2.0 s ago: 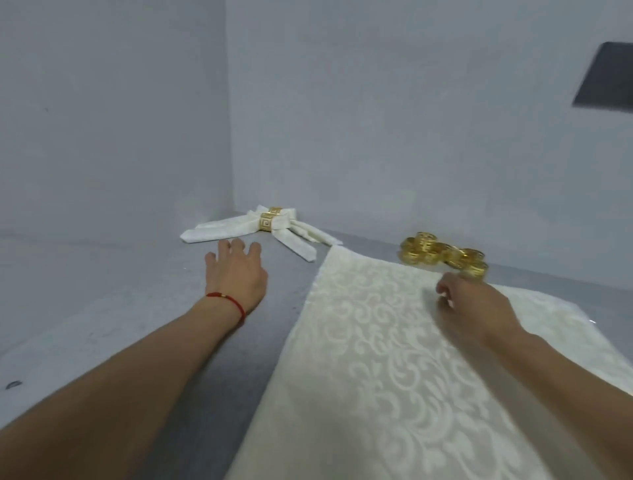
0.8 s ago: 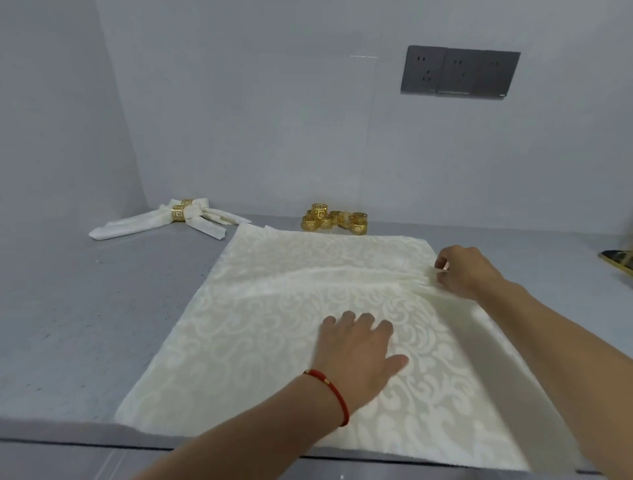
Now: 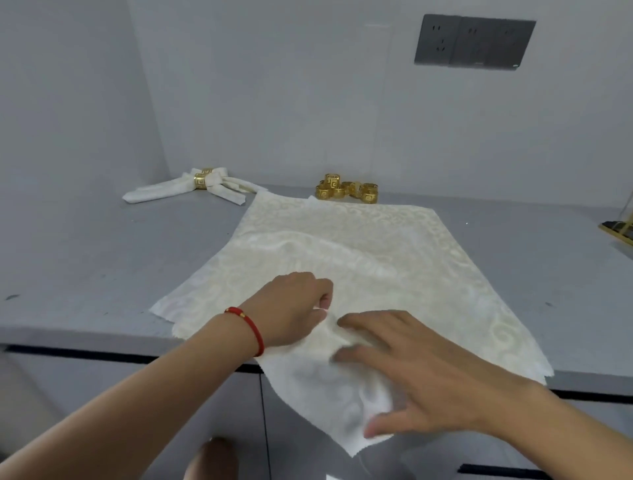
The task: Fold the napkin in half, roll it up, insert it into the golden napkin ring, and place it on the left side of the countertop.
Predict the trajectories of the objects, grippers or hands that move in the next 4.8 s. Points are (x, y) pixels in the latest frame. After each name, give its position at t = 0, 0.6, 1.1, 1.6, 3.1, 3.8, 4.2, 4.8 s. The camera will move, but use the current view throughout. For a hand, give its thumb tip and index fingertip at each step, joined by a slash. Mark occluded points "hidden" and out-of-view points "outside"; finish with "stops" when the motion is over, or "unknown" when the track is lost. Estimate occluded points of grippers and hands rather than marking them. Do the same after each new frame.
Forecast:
white patterned napkin: (321, 312) (311, 308) (318, 305) (312, 304) (302, 293) (308, 288) (306, 293) (313, 292)
left hand: (325, 309)/(322, 308) (307, 417)/(338, 323) (285, 277)/(293, 297) (271, 273)/(264, 265) (190, 329)/(219, 270) (179, 286)/(172, 275) (144, 305)/(151, 297) (147, 302)/(123, 299)
right hand: (366, 429)/(340, 364) (363, 363)/(369, 368) (354, 333)/(348, 292) (352, 281)/(344, 291) (346, 238)/(365, 244) (363, 244)/(372, 231) (387, 266)/(401, 252) (411, 281)/(411, 274)

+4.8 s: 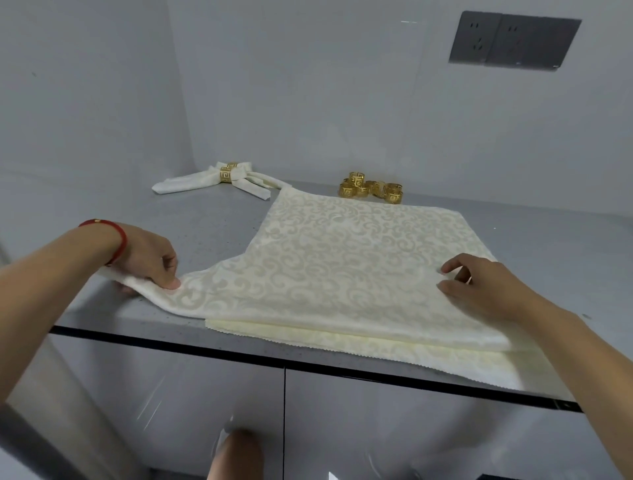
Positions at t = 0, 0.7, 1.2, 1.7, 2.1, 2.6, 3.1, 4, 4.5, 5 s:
white patterned napkin: (341, 289) (339, 294) (336, 295) (335, 300) (336, 302) (336, 302) (332, 305) (332, 294) (338, 297) (337, 298)
left hand: (180, 290)/(157, 286) (319, 267)/(319, 248) (323, 219)/(323, 222) (320, 219)/(331, 216) (322, 218)/(330, 220) (332, 221)/(332, 224) (314, 226)/(333, 228) (326, 222)/(334, 224) (328, 229)/(332, 231) (320, 230)/(324, 238)
right hand: (442, 283)/(442, 276) (359, 268)/(359, 252) (345, 222)/(345, 214) (346, 224)/(344, 211) (352, 225)/(342, 223) (349, 222)/(344, 218) (351, 229)/(338, 229) (358, 226)/(351, 221) (356, 233)/(353, 237) (360, 233)/(356, 241)

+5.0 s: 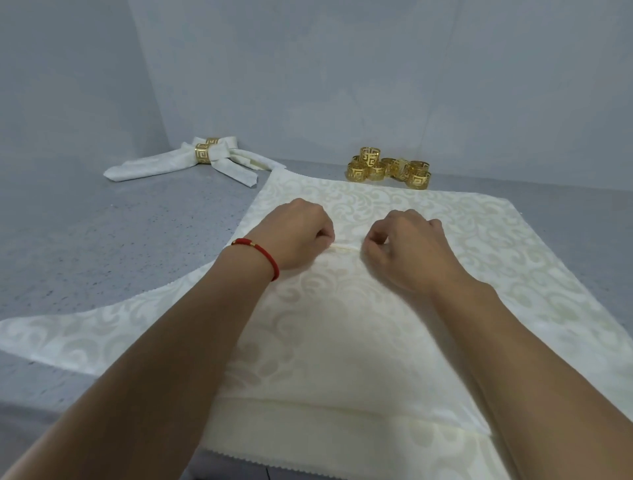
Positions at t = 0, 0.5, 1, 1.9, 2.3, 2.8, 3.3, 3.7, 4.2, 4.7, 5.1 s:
white patterned napkin: (341, 332) (342, 332) (343, 330) (345, 312) (342, 314) (345, 318) (355, 318) (353, 314) (354, 324) (355, 328) (351, 331)
left hand: (318, 233)/(324, 245) (322, 243)/(328, 241) (321, 248)/(324, 247) (315, 248)/(319, 247) (308, 249)/(317, 257) (297, 258)/(312, 266) (311, 264)/(312, 267) (310, 261)/(324, 260) (290, 287)/(311, 293) (303, 293)/(308, 296) (303, 304)/(314, 298)
right hand: (374, 239)/(368, 250) (380, 246)/(366, 247) (373, 253)/(371, 252) (388, 251)/(379, 251) (393, 260)/(378, 258) (398, 282)/(385, 284) (404, 274)/(397, 279) (408, 273)/(395, 276) (412, 295)/(399, 302) (413, 309)/(410, 310) (403, 315)/(395, 309)

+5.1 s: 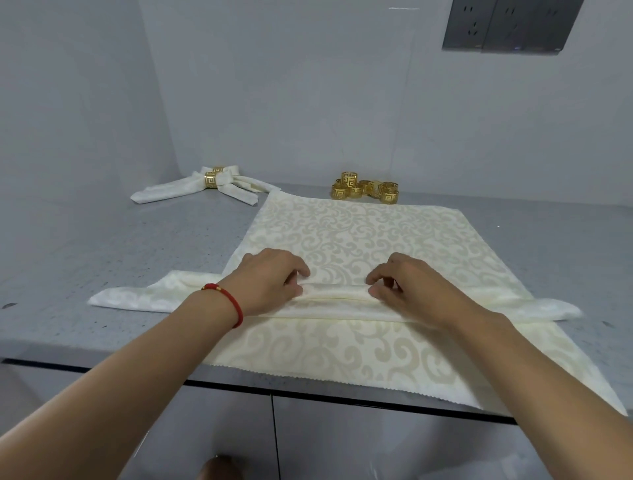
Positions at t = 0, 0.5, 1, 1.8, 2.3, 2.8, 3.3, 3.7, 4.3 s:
white patterned napkin: (336, 301) (336, 311) (321, 313) (323, 312) (309, 309) (345, 323) (380, 324) (378, 316) (352, 309)
left hand: (300, 282)/(308, 279) (287, 313)/(300, 314) (291, 332)/(304, 317) (296, 317)/(293, 305) (294, 319)/(294, 304) (317, 317)/(312, 317) (326, 314)/(308, 318) (324, 305)/(309, 302) (319, 305)/(307, 302)
right hand: (373, 286)/(368, 284) (391, 318)/(379, 315) (319, 278)/(327, 265) (300, 302)/(310, 268) (298, 310)/(311, 267) (336, 296)/(316, 261) (384, 309)/(402, 311) (376, 282)/(378, 281) (369, 306)/(383, 305)

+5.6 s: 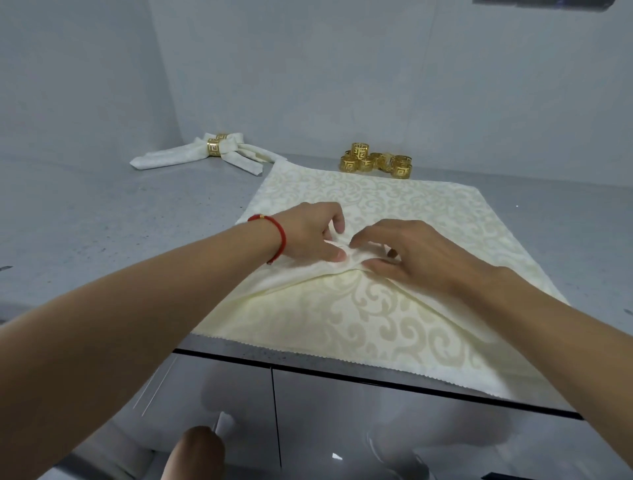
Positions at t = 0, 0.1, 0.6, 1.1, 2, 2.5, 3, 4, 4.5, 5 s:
white patterned napkin: (351, 261) (351, 257) (357, 253) (368, 250) (328, 188) (323, 167) (324, 169) (341, 187) (340, 178) (351, 183)
golden napkin ring: (402, 171) (402, 171) (402, 171) (402, 171) (396, 166) (411, 169) (392, 176) (354, 182) (355, 177) (365, 180)
left hand: (347, 254)/(340, 237) (344, 251)/(340, 238) (351, 251)/(345, 244) (350, 251)/(349, 240) (301, 191)/(301, 186) (286, 188)/(289, 179) (292, 183)/(292, 177) (314, 198)/(317, 192) (320, 187)/(323, 182) (326, 180)/(330, 188)
right hand: (366, 259)/(350, 244) (367, 254)/(351, 245) (367, 238)/(346, 239) (368, 234)/(362, 242) (397, 171)/(403, 174) (412, 169)/(416, 170) (394, 180)/(395, 170) (352, 196)/(364, 181) (366, 179)/(358, 177) (365, 186)/(361, 189)

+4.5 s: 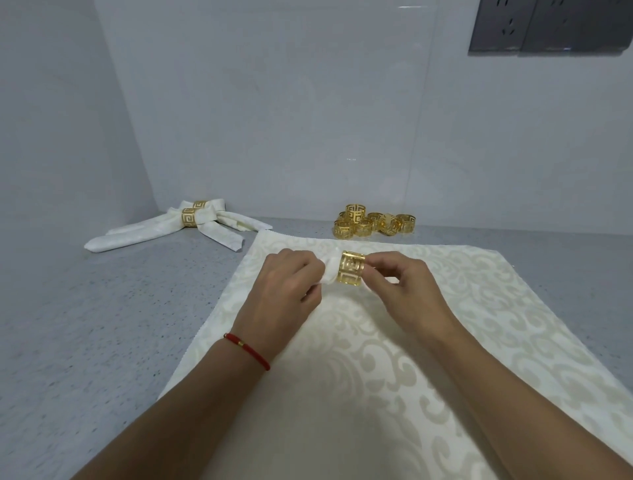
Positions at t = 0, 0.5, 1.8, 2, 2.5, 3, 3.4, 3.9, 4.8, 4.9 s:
white patterned napkin: (331, 270) (346, 274) (339, 280) (342, 285) (344, 292) (325, 329) (299, 333) (291, 327) (168, 239) (169, 233)
golden napkin ring: (351, 268) (364, 272) (314, 287) (320, 286) (338, 292) (317, 329) (312, 330) (277, 331) (152, 235) (153, 230)
left hand: (307, 280)/(308, 282) (313, 273)/(319, 285) (332, 303)/(315, 270) (337, 301)/(321, 269) (331, 299)/(321, 290) (298, 312)/(286, 310) (289, 310)/(281, 313) (264, 319)/(220, 326) (134, 267)/(134, 260) (135, 267)/(133, 263)
right hand: (366, 266)/(355, 264) (365, 274)/(360, 278) (362, 267)/(362, 277) (354, 268)/(355, 287) (364, 263)/(369, 285) (360, 306)/(384, 315) (307, 346)/(308, 311) (314, 319)/(352, 316) (196, 234)/(199, 235) (199, 230)/(207, 227)

